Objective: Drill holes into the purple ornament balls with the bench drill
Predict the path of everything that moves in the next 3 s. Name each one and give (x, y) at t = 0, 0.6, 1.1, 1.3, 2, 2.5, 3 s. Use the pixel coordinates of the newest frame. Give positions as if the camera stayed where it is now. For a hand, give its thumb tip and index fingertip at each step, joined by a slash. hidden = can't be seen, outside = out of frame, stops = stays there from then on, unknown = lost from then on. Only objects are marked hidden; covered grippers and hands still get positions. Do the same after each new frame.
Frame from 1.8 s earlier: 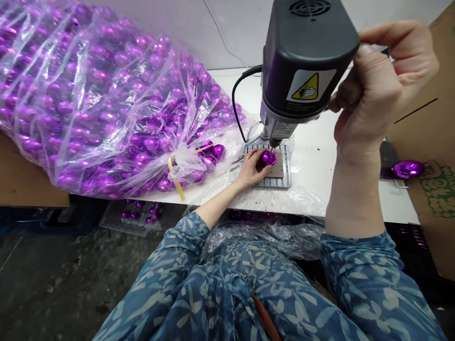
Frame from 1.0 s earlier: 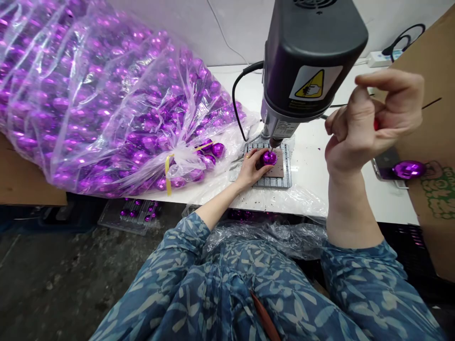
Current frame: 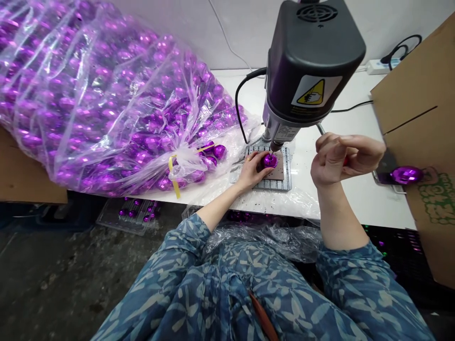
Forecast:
drill feed lever with red knob: (327, 140) (339, 106) (340, 106) (339, 107) (337, 109) stops
purple ornament ball: (270, 161) (264, 185) hidden hidden hidden hidden hidden
purple ornament ball: (220, 152) (220, 152) (220, 150) (225, 149) (257, 157) (266, 157) (267, 160)
left hand: (274, 169)/(270, 153) (272, 197)/(267, 181) (225, 162)/(229, 158) (224, 152)/(224, 146) (258, 152)/(257, 150) (270, 163)/(265, 151) (271, 168)/(268, 153)
right hand: (334, 149)/(331, 140) (358, 44)/(365, 52) (358, 53)/(361, 46) (363, 54)/(364, 48) (360, 49)/(361, 51) (365, 43)/(363, 53) (373, 53)/(358, 57)

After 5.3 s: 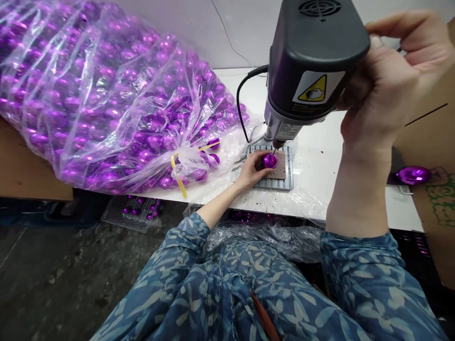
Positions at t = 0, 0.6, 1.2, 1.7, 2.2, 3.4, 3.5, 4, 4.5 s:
drill feed lever with red knob: (341, 99) (340, 102) (342, 101) (343, 101) (340, 103) (341, 103) (341, 104) (341, 103) (349, 121)
purple ornament ball: (213, 144) (213, 144) (224, 142) (240, 152) (254, 150) (271, 158) stops
left hand: (274, 168)/(268, 152) (239, 196)/(245, 191) (225, 149)/(229, 136) (231, 138)/(239, 140) (254, 147)/(249, 142) (276, 166)/(271, 152) (277, 165)/(271, 153) (274, 168)/(270, 154) (274, 168)/(270, 155)
right hand: (358, 36)/(356, 34) (358, 39)/(357, 29) (364, 44)/(370, 32) (363, 41)/(370, 36) (362, 42)/(366, 39) (363, 31)/(362, 41) (364, 34)/(364, 42) (364, 40)/(365, 43) (362, 91)/(355, 88)

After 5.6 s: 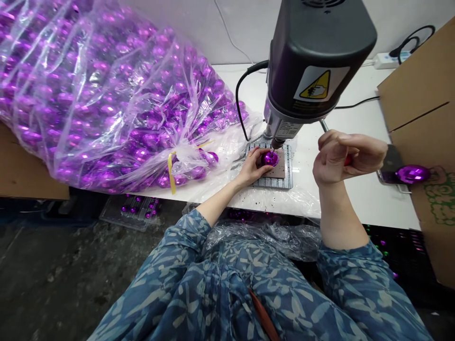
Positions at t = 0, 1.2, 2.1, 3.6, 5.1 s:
drill feed lever with red knob: (331, 138) (344, 105) (341, 108) stops
purple ornament ball: hidden hidden (230, 155) (262, 153) (271, 159)
left hand: (273, 167)/(270, 152) (228, 158)/(232, 153) (223, 139)/(233, 140) (265, 155)/(261, 146) (274, 167)/(272, 150)
right hand: (335, 146)/(333, 137) (375, 41)/(367, 43) (381, 43)/(370, 47) (379, 42)/(377, 51) (377, 43)/(374, 50)

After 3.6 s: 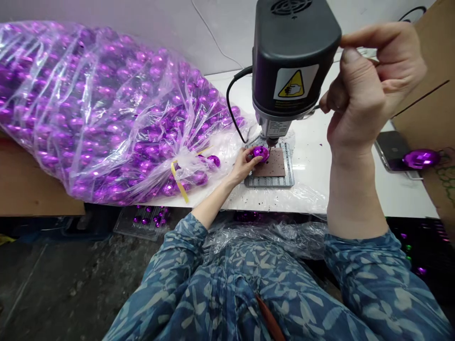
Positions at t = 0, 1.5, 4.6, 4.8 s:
purple ornament ball: (260, 153) (270, 159) hidden hidden
purple ornament ball: (213, 162) (213, 162) (243, 148) (247, 153)
left hand: (263, 155)/(259, 147) (274, 166)/(269, 149) (233, 142)/(239, 139) (243, 146)/(247, 147)
right hand: (341, 38)/(344, 46) (342, 39)/(341, 46) (341, 33)/(344, 25) (338, 32)/(341, 29)

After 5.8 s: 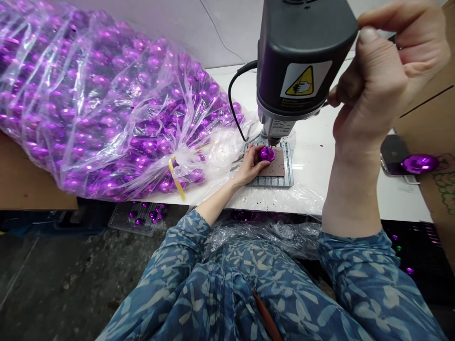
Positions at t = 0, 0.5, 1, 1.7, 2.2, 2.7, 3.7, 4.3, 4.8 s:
drill feed lever with red knob: (333, 98) (332, 99) (344, 115) (331, 132) (325, 130) (333, 95) (335, 94) (333, 95) (332, 99)
purple ornament ball: (266, 154) (269, 157) (270, 157) (269, 157) (270, 157) (262, 204) hidden hidden hidden
purple ornament ball: hidden hidden hidden hidden hidden hidden hidden (227, 119) (227, 145)
right hand: (353, 24)/(351, 29) (355, 22)/(348, 33) (357, 79)/(346, 74) (343, 123)/(340, 114) (337, 129)/(332, 123) (354, 27)/(359, 22) (361, 16)/(357, 31) (355, 29)/(359, 28) (357, 29)/(360, 31)

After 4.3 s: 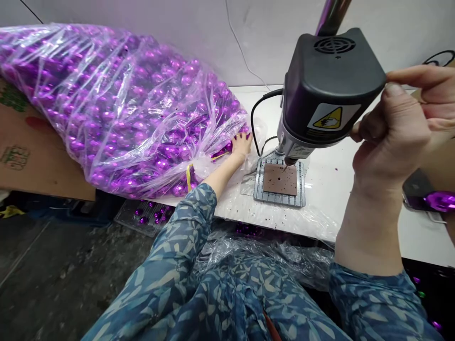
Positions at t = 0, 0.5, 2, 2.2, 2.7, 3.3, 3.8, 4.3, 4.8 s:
drill feed lever with red knob: (357, 131) (356, 134) (357, 139) (357, 139) (356, 139) (367, 147) (360, 157) (349, 163) (344, 162)
purple ornament ball: (244, 134) (243, 159) (277, 171) (278, 172) (282, 175) stops
left hand: (247, 145)/(249, 136) (244, 149)/(248, 153) (282, 179)/(280, 163) (282, 181)/(280, 165) (284, 184)/(283, 167) stops
right hand: (383, 80)/(386, 79) (385, 80)/(386, 81) (395, 89)/(385, 88) (394, 94)/(386, 88) (397, 93)/(378, 87) (379, 117)/(369, 110) (372, 138)/(366, 132) (359, 164)/(358, 154) (352, 169)/(343, 158)

